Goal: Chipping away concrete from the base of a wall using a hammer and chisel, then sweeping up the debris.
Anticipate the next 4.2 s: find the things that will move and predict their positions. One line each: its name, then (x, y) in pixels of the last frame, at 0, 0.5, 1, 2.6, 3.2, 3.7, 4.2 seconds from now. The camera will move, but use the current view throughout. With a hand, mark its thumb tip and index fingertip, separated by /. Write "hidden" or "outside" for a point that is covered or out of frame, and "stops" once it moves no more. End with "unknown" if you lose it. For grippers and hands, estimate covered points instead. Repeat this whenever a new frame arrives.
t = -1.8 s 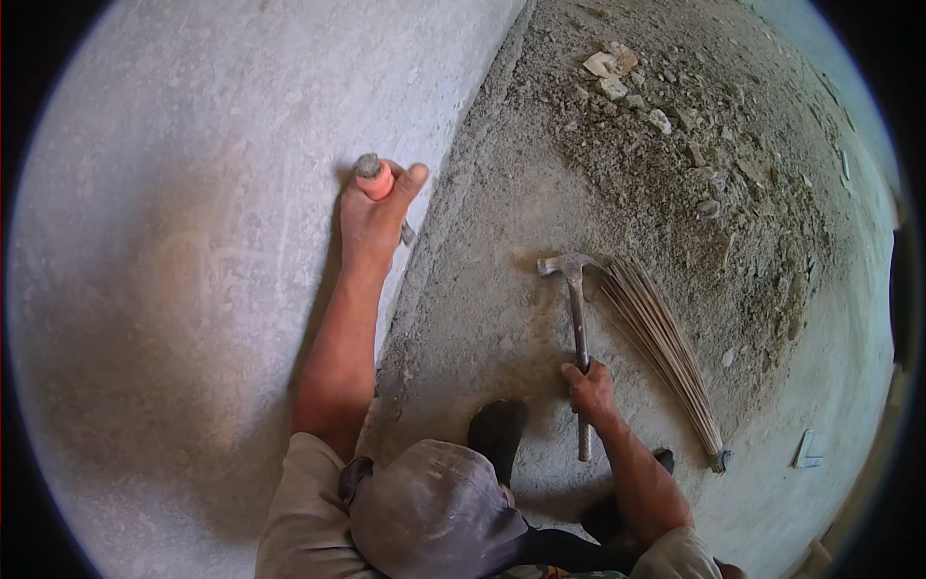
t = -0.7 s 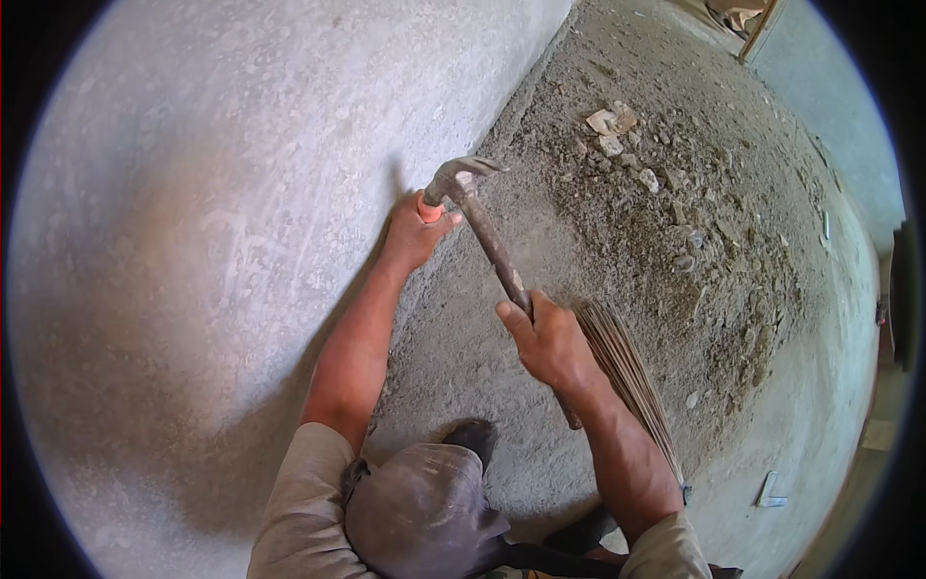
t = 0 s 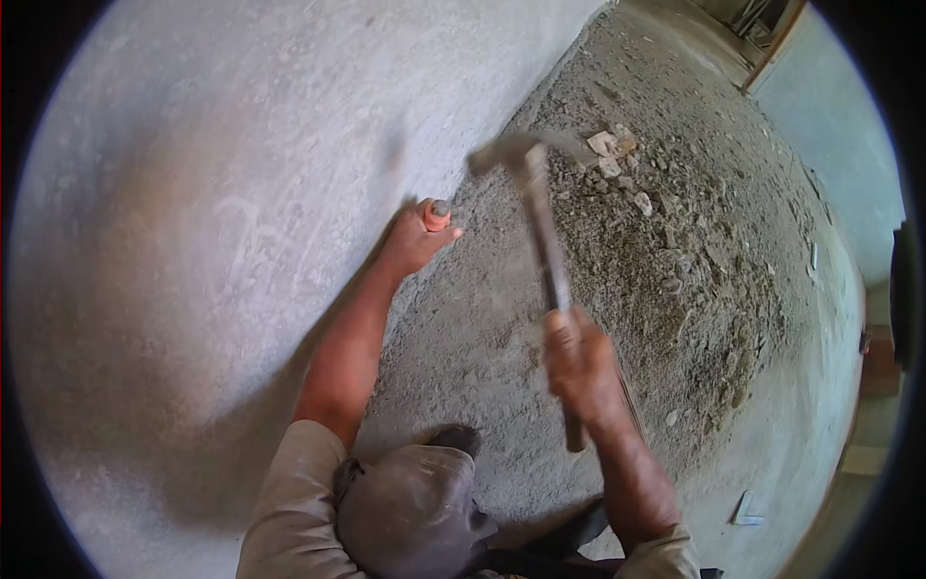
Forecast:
claw hammer: (554, 275) (521, 297) (581, 297) (627, 240) (582, 271) (513, 310) (491, 305)
chisel with orange grip: (435, 217) (434, 223) (444, 216) (429, 230) (433, 228) (434, 233) (425, 233)
right hand: (561, 321)/(553, 339) (519, 320)/(530, 333) (604, 314)/(601, 302) (620, 286)/(589, 311) (575, 324)/(560, 345) (512, 329)/(525, 343) (497, 330)/(518, 346)

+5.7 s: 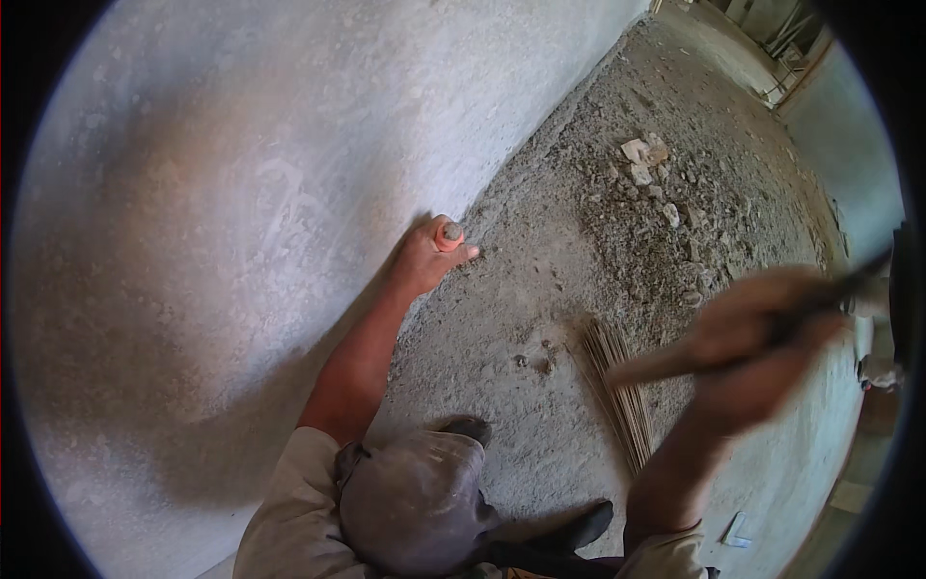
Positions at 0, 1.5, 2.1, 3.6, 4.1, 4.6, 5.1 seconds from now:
claw hammer: (810, 308) (551, 305) (598, 322) (561, 331) (727, 370) (769, 358) (780, 378)
chisel with orange grip: (449, 237) (453, 234) (466, 295) (434, 265) stops
left hand: (480, 252)/(455, 243) (478, 249)/(457, 245) (498, 304)/(479, 308) (463, 285)/(437, 278) stops
right hand: (825, 319)/(770, 316) (547, 332)/(556, 353) (596, 341)/(583, 370) (558, 373)/(556, 380) (648, 386)/(592, 368) (855, 427)/(808, 379) (863, 397)/(817, 347)

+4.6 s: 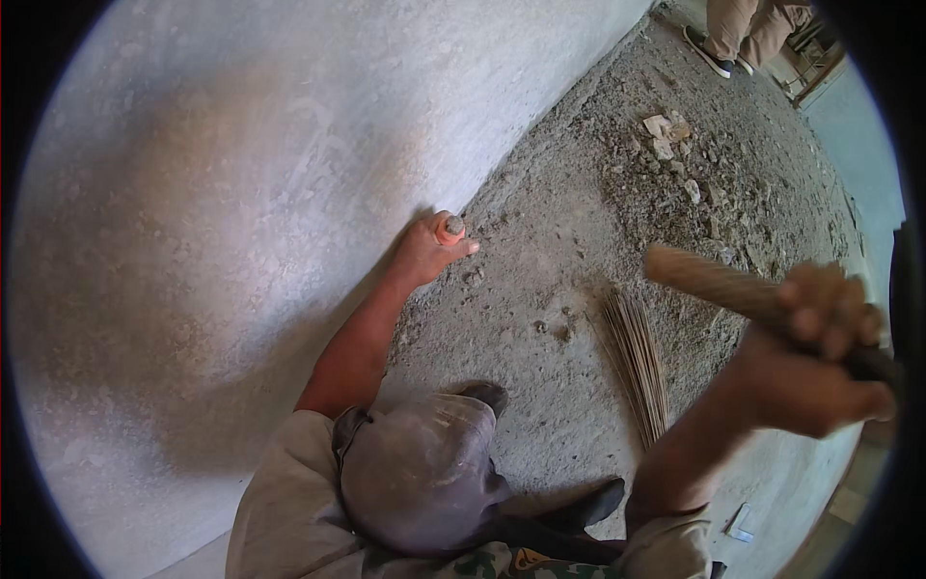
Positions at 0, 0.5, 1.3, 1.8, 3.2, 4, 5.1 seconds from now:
claw hammer: (781, 311) (793, 334) (522, 288) (566, 296) (519, 334) (673, 259) (566, 346)
chisel with orange grip: (450, 230) (448, 233) (441, 228) (425, 244) (442, 249) (430, 244) (497, 160)
left hand: (479, 246)/(454, 240) (475, 247)/(450, 239) (473, 244)/(452, 234) (459, 259)/(436, 258) (471, 263)/(451, 258) (456, 259)/(436, 253) (529, 168)/(506, 170)
right hand: (870, 390)/(822, 333) (877, 359)/(829, 303) (544, 316)/(551, 323) (563, 317)/(560, 343) (518, 346)/(531, 360) (634, 319)/(588, 343) (565, 342)/(565, 366)

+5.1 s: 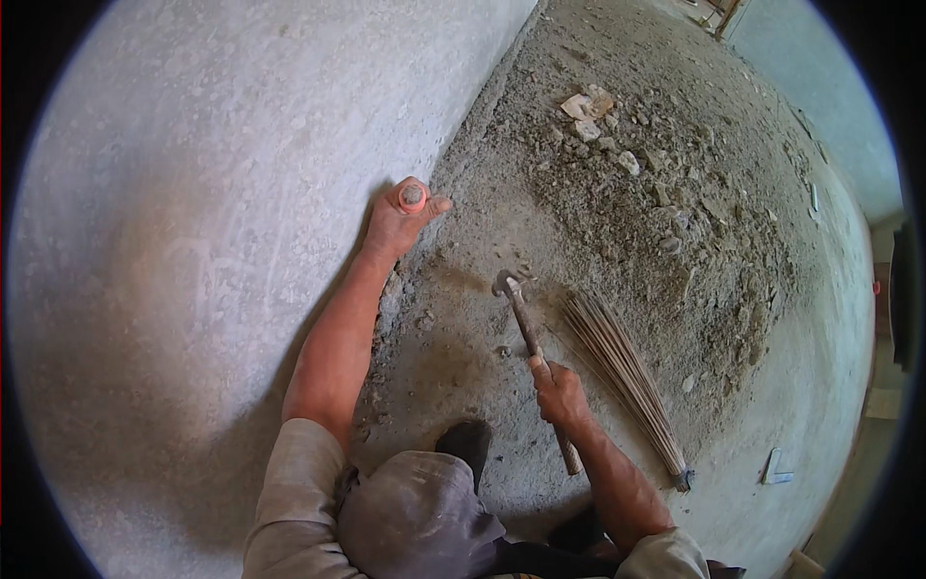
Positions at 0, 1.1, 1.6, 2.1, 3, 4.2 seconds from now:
claw hammer: (537, 362) (738, 208) (796, 176) (837, 162) (502, 260) (494, 243)
chisel with orange grip: (412, 198) (433, 182) (433, 182) (430, 188) (426, 184) (417, 189)
left hand: (447, 197)/(426, 205) (463, 189)/(435, 191) (461, 187)/(435, 194) (456, 193)/(430, 197) (453, 191)/(439, 190) (456, 197)/(435, 196)
right hand: (533, 360)/(542, 381) (713, 227)/(638, 229) unknown

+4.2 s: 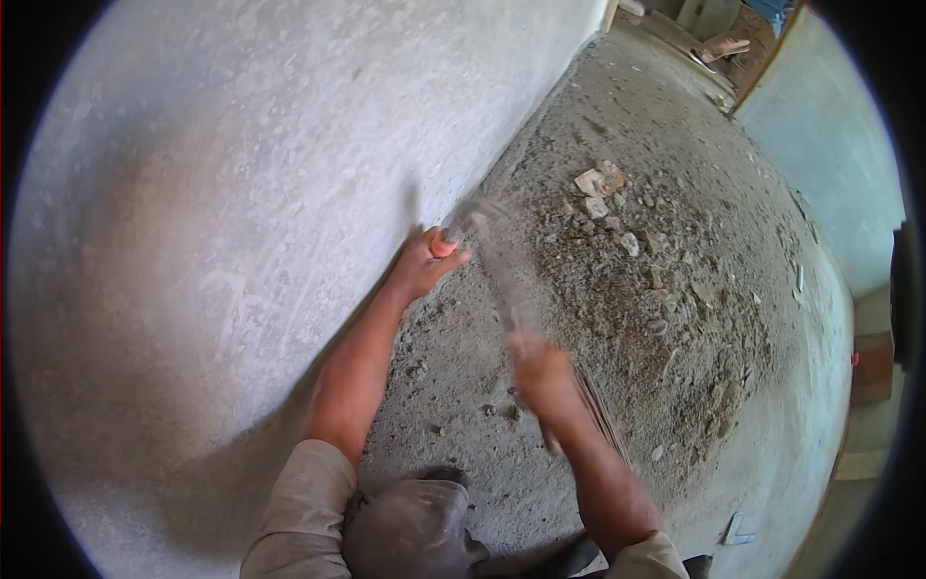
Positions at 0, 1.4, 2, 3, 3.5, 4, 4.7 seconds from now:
claw hammer: (517, 318) (543, 396) (750, 256) (594, 282) (521, 322) (552, 289) (550, 309)
chisel with orange grip: (443, 245) (469, 202) (471, 217) (474, 215) (469, 215) (477, 213) (480, 215)
left hand: (479, 260)/(458, 255) (499, 214)/(475, 219) (498, 225)/(474, 227) (495, 222)/(477, 224) (475, 194)/(465, 211) (504, 226)/(486, 223) (503, 226)/(482, 227)
right hand: (539, 346)/(552, 361) (549, 397)/(532, 423) (693, 312)/(618, 316) (594, 315)/(558, 358) (525, 335)/(519, 377) (539, 314)/(543, 332) (550, 320)/(542, 361)

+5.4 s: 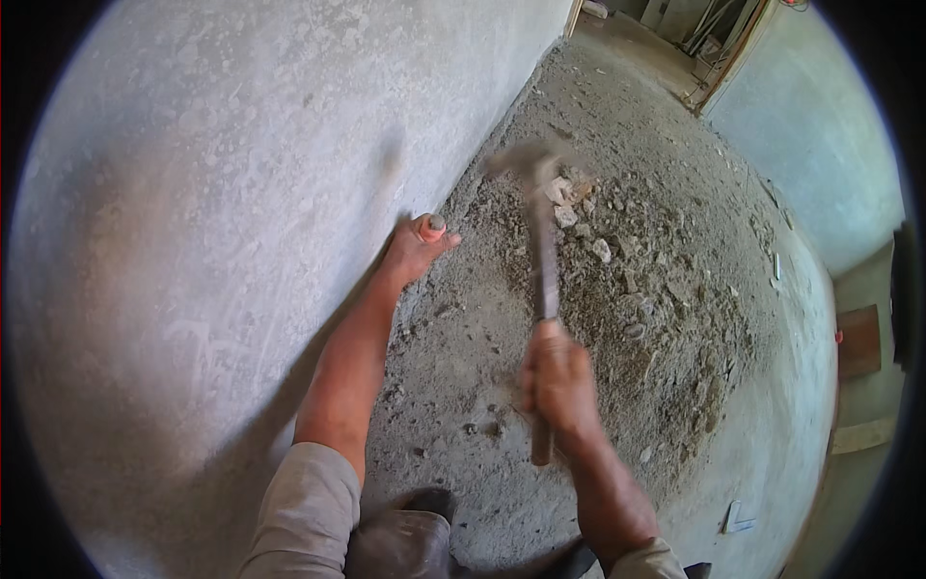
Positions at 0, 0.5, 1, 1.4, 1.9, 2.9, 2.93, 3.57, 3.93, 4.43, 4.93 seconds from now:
claw hammer: (547, 297) (491, 327) (803, 285) (607, 249) (515, 326) (509, 414) (510, 414) (502, 414) (544, 350) (488, 347) (707, 334)
chisel with orange grip: (431, 229) (423, 233) (444, 224) (431, 227) (433, 238) (457, 285) (457, 290) (401, 259) (415, 250) (418, 254) (430, 245)
left hand: (457, 238)/(438, 235) (462, 242)/(442, 240) (468, 237)/(448, 233) (461, 238)/(436, 226) (462, 249)/(448, 230) (478, 287)/(459, 284) (479, 294)/(460, 292) (438, 264)/(418, 267) (445, 260)/(421, 262) (452, 261)/(428, 261) (456, 258)/(434, 255)
right hand: (554, 320)/(534, 361) (503, 337)/(512, 361) (763, 316)/(705, 298) (613, 306)/(569, 339) (526, 349)/(524, 378) (508, 434)/(512, 453) (507, 436)/(513, 453) (491, 425)/(499, 438) (534, 384)/(519, 405) (487, 352)/(493, 384) (683, 353)/(616, 350)

